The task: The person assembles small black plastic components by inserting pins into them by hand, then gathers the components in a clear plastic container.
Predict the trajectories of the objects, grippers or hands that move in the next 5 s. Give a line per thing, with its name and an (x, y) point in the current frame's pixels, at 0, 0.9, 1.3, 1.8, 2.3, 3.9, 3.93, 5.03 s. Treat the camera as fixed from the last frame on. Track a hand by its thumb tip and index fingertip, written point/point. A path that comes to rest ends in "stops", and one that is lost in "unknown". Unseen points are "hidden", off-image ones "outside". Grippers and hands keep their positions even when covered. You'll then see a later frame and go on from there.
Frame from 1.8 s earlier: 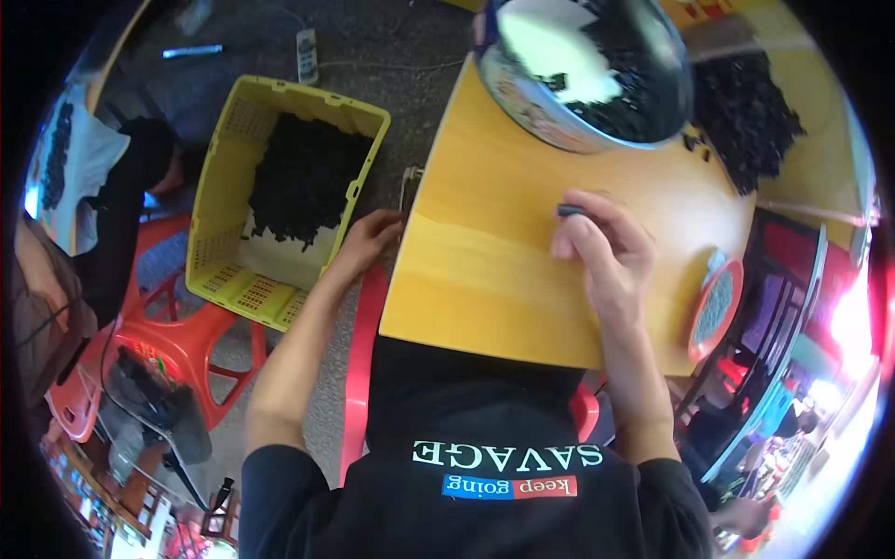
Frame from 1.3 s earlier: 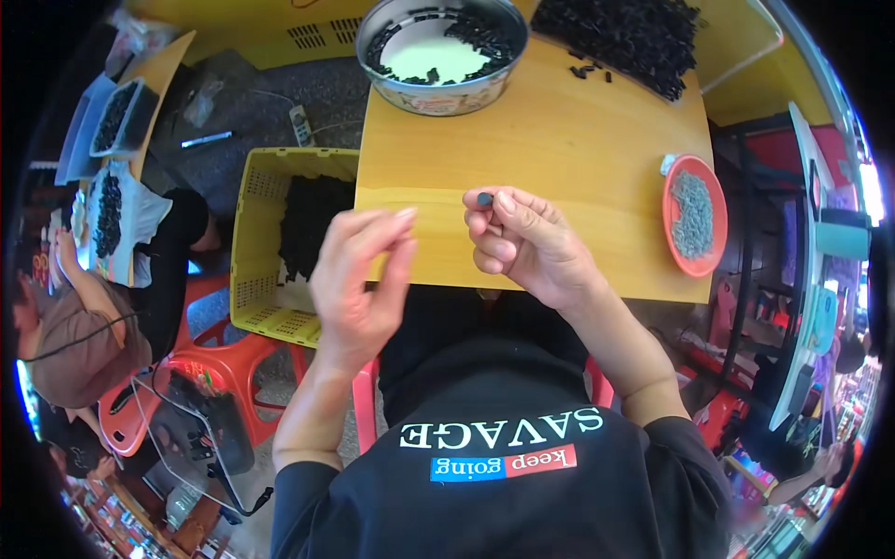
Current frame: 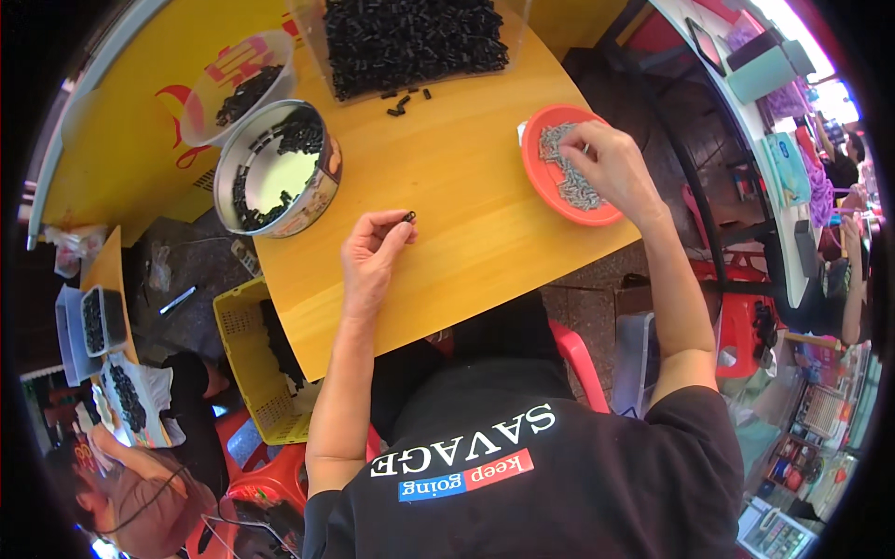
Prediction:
right hand: (569, 150)/(572, 143) (560, 171)/(563, 167) (568, 180)/(570, 175) (565, 175)/(565, 170) (554, 171)/(556, 165) (430, 224)/(430, 213) (428, 220)/(427, 209) (451, 520)/(457, 482)

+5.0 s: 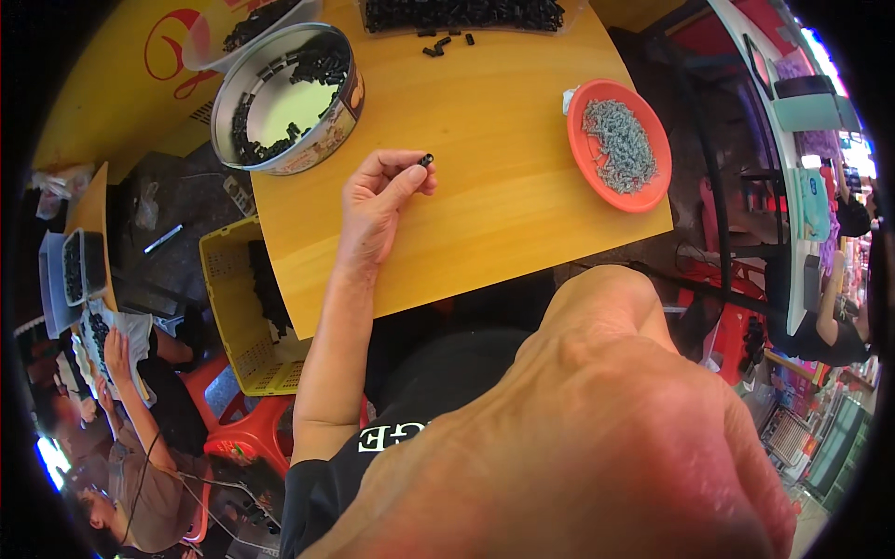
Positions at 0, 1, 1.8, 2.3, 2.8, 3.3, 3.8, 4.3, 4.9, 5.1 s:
black plastic tube: hidden (445, 158) (427, 153) (424, 154) (430, 156) (423, 156) (417, 154) (412, 154) (443, 164) (460, 170)
small black plastic plunger: hidden hidden hidden (433, 146) (439, 150) (430, 155) (425, 153) (418, 153) (457, 159) (474, 167)
right hand: (521, 554)/(522, 508) (298, 98)/(302, 92) (303, 70)/(296, 65) (443, 146)/(437, 138) (445, 149)/(444, 143) (440, 152)/(436, 149) (435, 147)/(432, 142) (426, 145)/(425, 145) (488, 148)/(466, 157) (491, 152)/(465, 176)

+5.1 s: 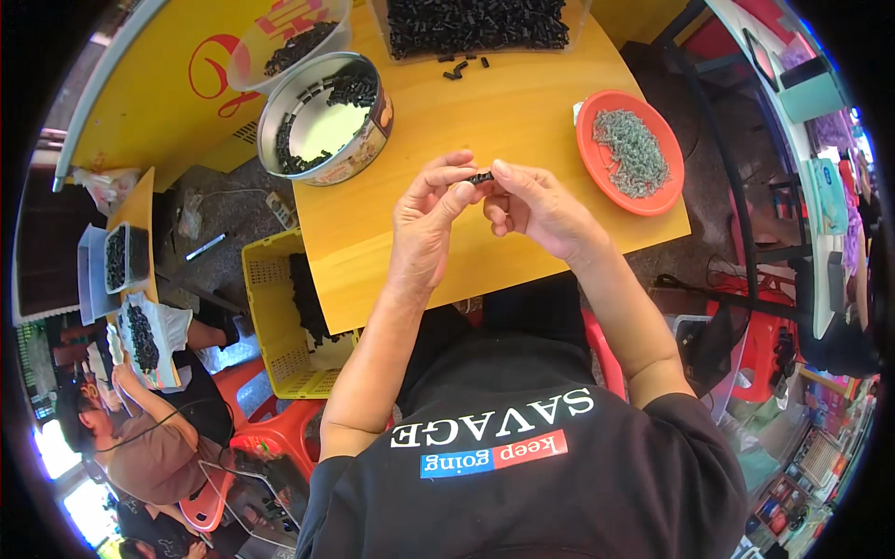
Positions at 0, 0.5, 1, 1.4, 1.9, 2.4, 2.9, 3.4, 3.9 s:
black plastic tube: (475, 179) (491, 188) (501, 195) (494, 184) (432, 161) (281, 261) (268, 288) hidden hidden
left hand: (468, 190)/(467, 174) (494, 200)/(494, 182) (506, 210)/(505, 191) (493, 194)/(490, 177) (434, 171)/(430, 152) (289, 269)/(280, 256) (274, 293)/(263, 287) (262, 311)/(243, 306) (376, 240)/(377, 220)
right hand: (502, 162)/(481, 185) (516, 166)/(495, 195) (519, 178)/(509, 207) (552, 145)/(531, 147) (501, 153)/(507, 152) (478, 162)/(484, 161) unknown

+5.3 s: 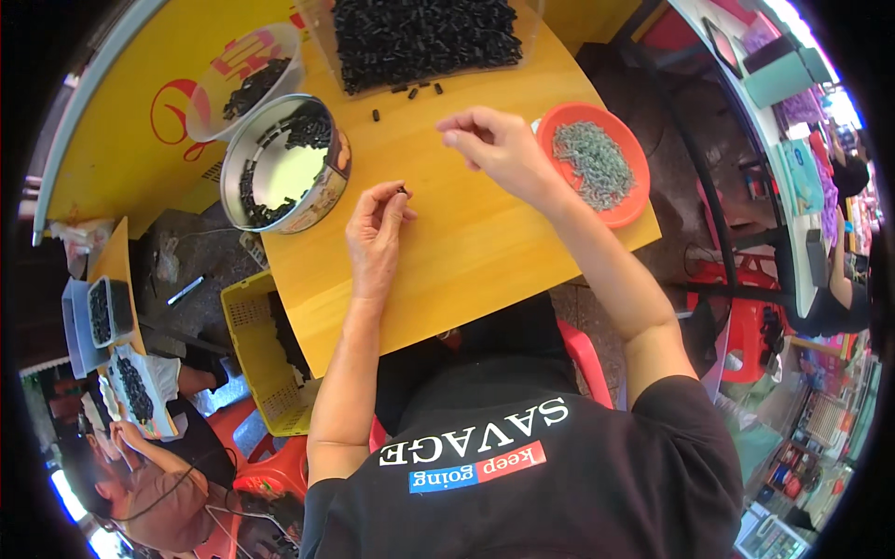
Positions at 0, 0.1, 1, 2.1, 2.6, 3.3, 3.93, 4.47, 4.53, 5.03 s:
black plastic tube: (403, 190) (408, 190) (403, 191) hidden (402, 192) (409, 192) (418, 193) (421, 200) (420, 196) (436, 192)
right hand: (448, 137)/(441, 131) (427, 122)/(424, 115) (580, 179)/(581, 172) (579, 182)/(579, 178) (582, 162)/(582, 155) (568, 156)/(569, 149) (430, 187)/(429, 182) (426, 195)/(428, 188) (420, 183)/(424, 177) (300, 182)/(294, 182)

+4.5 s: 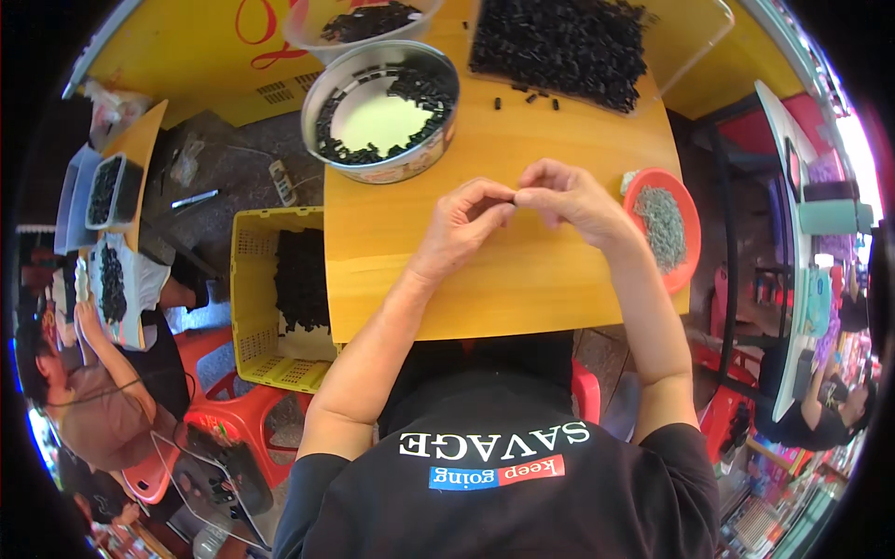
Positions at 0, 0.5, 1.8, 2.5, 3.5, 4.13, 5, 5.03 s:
black plastic tube: (512, 200) (524, 201) (513, 192) (507, 194) (523, 207) (549, 228) (534, 233) (534, 233)
small black plastic plunger: hidden hidden hidden hidden (534, 201) (558, 226) (551, 234) (548, 235)
left hand: (508, 210)/(512, 200) (520, 208)/(523, 202) (511, 200)/(515, 192) (508, 200)/(507, 192) (517, 214)/(523, 210) (546, 241)/(550, 228) (530, 247)/(534, 232) (530, 248)/(534, 231)
right hand: (521, 189)/(522, 183) (388, 135)/(379, 132) (488, 129)/(481, 117) (520, 186)/(519, 183) (543, 208)/(536, 194) (568, 229)/(566, 218) (579, 229)/(554, 231) (581, 229)/(554, 232)

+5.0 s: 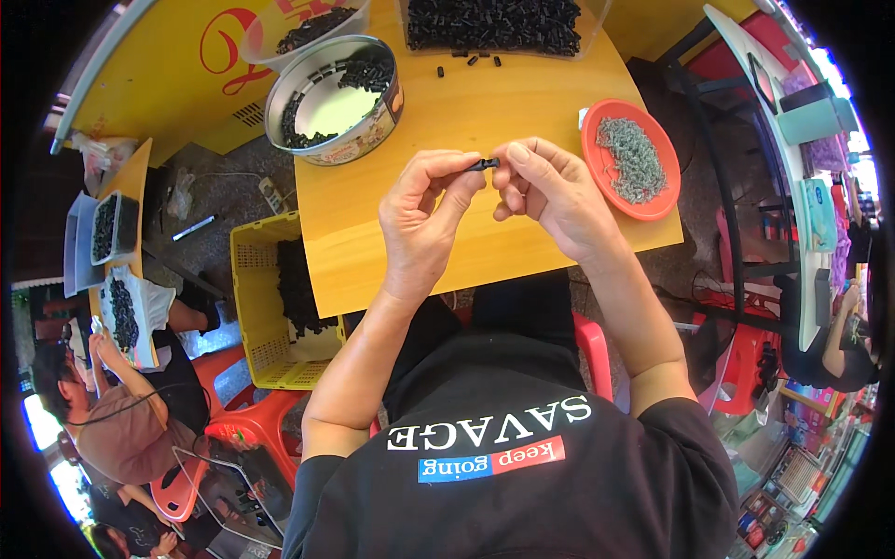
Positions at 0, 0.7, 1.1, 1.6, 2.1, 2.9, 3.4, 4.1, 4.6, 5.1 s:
black plastic tube: (477, 165) (504, 188) (514, 197) (456, 206) hidden hidden hidden hidden hidden hidden
small black plastic plunger: (491, 164) (520, 185) hidden hidden hidden hidden hidden hidden hidden hidden
black plastic tube: (441, 71) (441, 71) (441, 71) (441, 71) (441, 71) (437, 112) (444, 157) (444, 149) stops
left hand: (477, 181)/(475, 163) (504, 201)/(506, 179) (510, 212)/(511, 192) (452, 214)/(452, 197) (262, 277)/(250, 266) (403, 187)/(404, 166) (437, 166)/(437, 149) (449, 159)/(444, 148) stops
right hand: (519, 149)/(498, 162) (533, 164)/(497, 189) (544, 178)/(506, 196) (478, 184)/(452, 201) (484, 74)/(483, 75) (444, 112)/(440, 108) (457, 163)/(452, 154) (463, 153)/(457, 154) (367, 92)/(370, 89) (364, 94)/(366, 93)

